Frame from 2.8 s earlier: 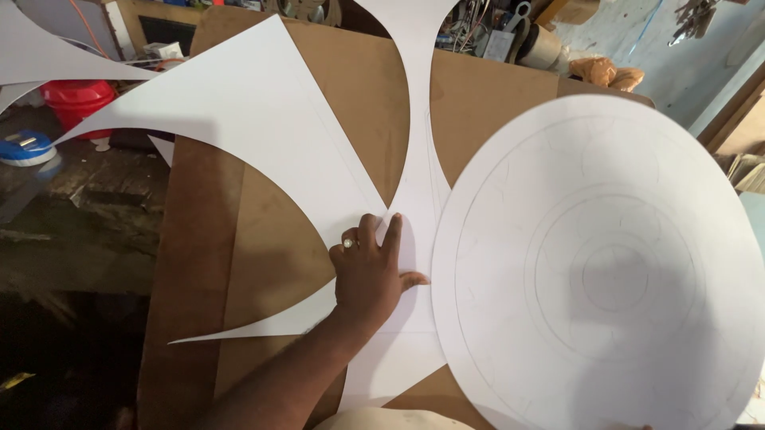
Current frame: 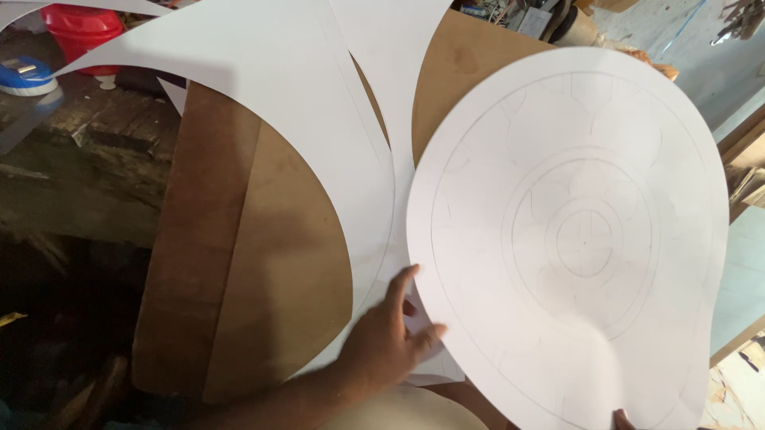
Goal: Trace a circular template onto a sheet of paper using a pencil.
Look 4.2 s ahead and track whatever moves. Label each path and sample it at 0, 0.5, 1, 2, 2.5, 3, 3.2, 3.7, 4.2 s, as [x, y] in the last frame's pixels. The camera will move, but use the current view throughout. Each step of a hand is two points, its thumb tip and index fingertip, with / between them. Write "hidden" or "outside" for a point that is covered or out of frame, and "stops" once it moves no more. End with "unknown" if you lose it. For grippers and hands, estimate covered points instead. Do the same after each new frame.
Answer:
round white paper template with floral drawing: [585, 242] [568, 233] [585, 241] [585, 194] [570, 194] stops
red pencil with black end: hidden hidden hidden [620, 406] [608, 405] [610, 406] [610, 404] [610, 401] [608, 396]
hourglass-shaped white paper offcut: [400, 253] [400, 253] [400, 253] [431, 271] [410, 272] stops
left hand: [441, 333]/[410, 267] [405, 186]/[411, 130] [443, 177]/[448, 133] [436, 293]/[432, 221] [439, 232]/[429, 175] [437, 233]/[423, 173] [439, 230]/[424, 165] [437, 229]/[425, 159] [435, 229]/[422, 159]

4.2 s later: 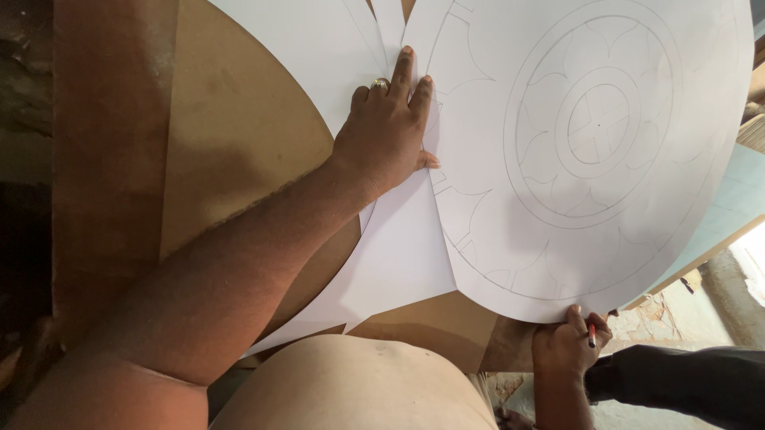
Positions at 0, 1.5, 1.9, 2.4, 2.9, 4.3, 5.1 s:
round white paper template with floral drawing: [599, 124] [607, 118] [605, 117] [605, 117] [607, 119] [612, 110] [609, 109]
red pencil with black end: [592, 334] [591, 330] [590, 328] [590, 328] [592, 330] [600, 321] [593, 314]
right hand: [576, 308]/[593, 313] [579, 303]/[596, 309] [578, 303]/[595, 308] [578, 303]/[595, 307] [578, 303]/[598, 309] [587, 297]/[609, 302] [584, 294]/[607, 298]

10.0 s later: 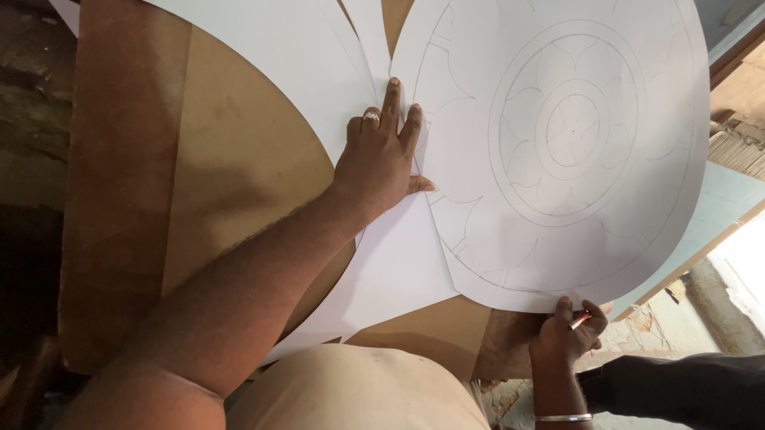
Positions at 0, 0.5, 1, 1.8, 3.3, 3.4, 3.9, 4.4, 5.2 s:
round white paper template with floral drawing: [573, 130] [572, 130] [558, 141] [541, 140] [541, 140] [541, 140] [541, 140] [541, 140] [548, 143]
red pencil with black end: [580, 320] [579, 320] [586, 332] [480, 80] [460, 86] [458, 87] [473, 85] [625, 328] [628, 344]
left hand: [429, 192]/[411, 106] [427, 194]/[411, 108] [426, 189]/[410, 108] [432, 193]/[414, 108] [429, 194]/[409, 111] [429, 194]/[409, 110] [428, 195]/[410, 110] [428, 193]/[410, 115] [425, 199]/[400, 121]
right hand: [564, 300]/[587, 302] [564, 301]/[587, 302] [583, 317]/[610, 324] [430, 77]/[427, 70] [414, 78]/[405, 72] [414, 79]/[405, 72] [424, 75]/[416, 67] [602, 303]/[608, 306] [599, 316]/[606, 313]

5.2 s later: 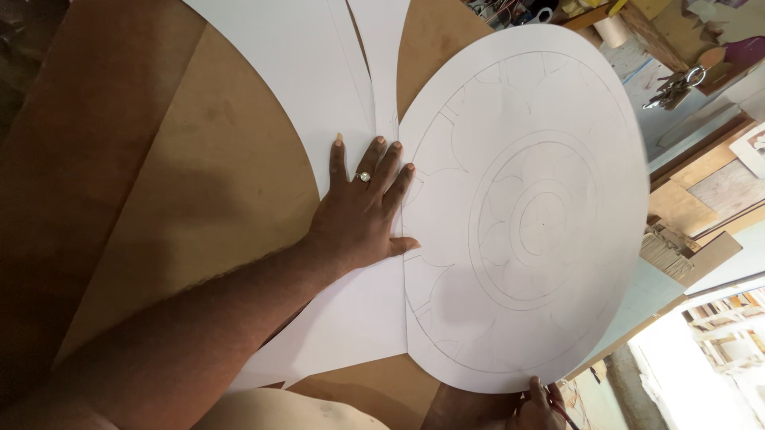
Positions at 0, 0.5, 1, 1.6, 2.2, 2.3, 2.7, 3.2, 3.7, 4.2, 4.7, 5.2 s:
red pencil with black end: [558, 410] [562, 411] [555, 410] [555, 407] [555, 404] [555, 403] [562, 389] [563, 386] [567, 383] stops
left hand: [414, 247]/[406, 166] [411, 250]/[402, 163] [408, 249]/[399, 160] [408, 248]/[399, 160] [409, 248]/[399, 159] [409, 248]/[400, 161] [416, 240]/[406, 152] stops
right hand: [538, 379]/[543, 377] [532, 374]/[539, 369] [531, 374]/[542, 370] [532, 373]/[546, 372] [533, 371]/[549, 371] [532, 372]/[548, 372] [538, 357]/[552, 352] [541, 355]/[554, 351] [546, 354]/[559, 349] [546, 354]/[559, 350] [549, 350]/[562, 347] [551, 351]/[566, 349]

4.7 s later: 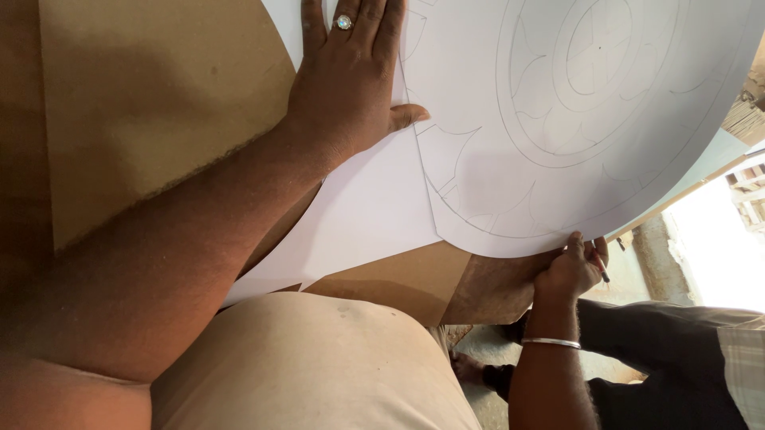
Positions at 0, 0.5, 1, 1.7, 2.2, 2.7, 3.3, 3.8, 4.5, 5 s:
round white paper template with floral drawing: [599, 48] [600, 47] [601, 49] [591, 67] [590, 69] [589, 71] [586, 71] [582, 73] stops
red pencil with black end: [600, 264] [603, 266] [601, 268] [593, 276] [592, 277] [590, 278] [587, 278] [587, 279] [583, 280] [580, 282]
left hand: [423, 119]/outside [423, 118]/outside [422, 120]/outside [423, 127]/[396, 3] [421, 129]/[395, 7] [421, 130]/[395, 8] stops
right hand: [580, 234]/[595, 230] [582, 235]/[599, 232] [580, 239]/[598, 235] [574, 247]/[593, 246] [573, 249]/[592, 249] [572, 251]/[590, 249] [569, 250]/[588, 250] [569, 251]/[588, 252] [566, 253]/[584, 253] [564, 255]/[582, 255]

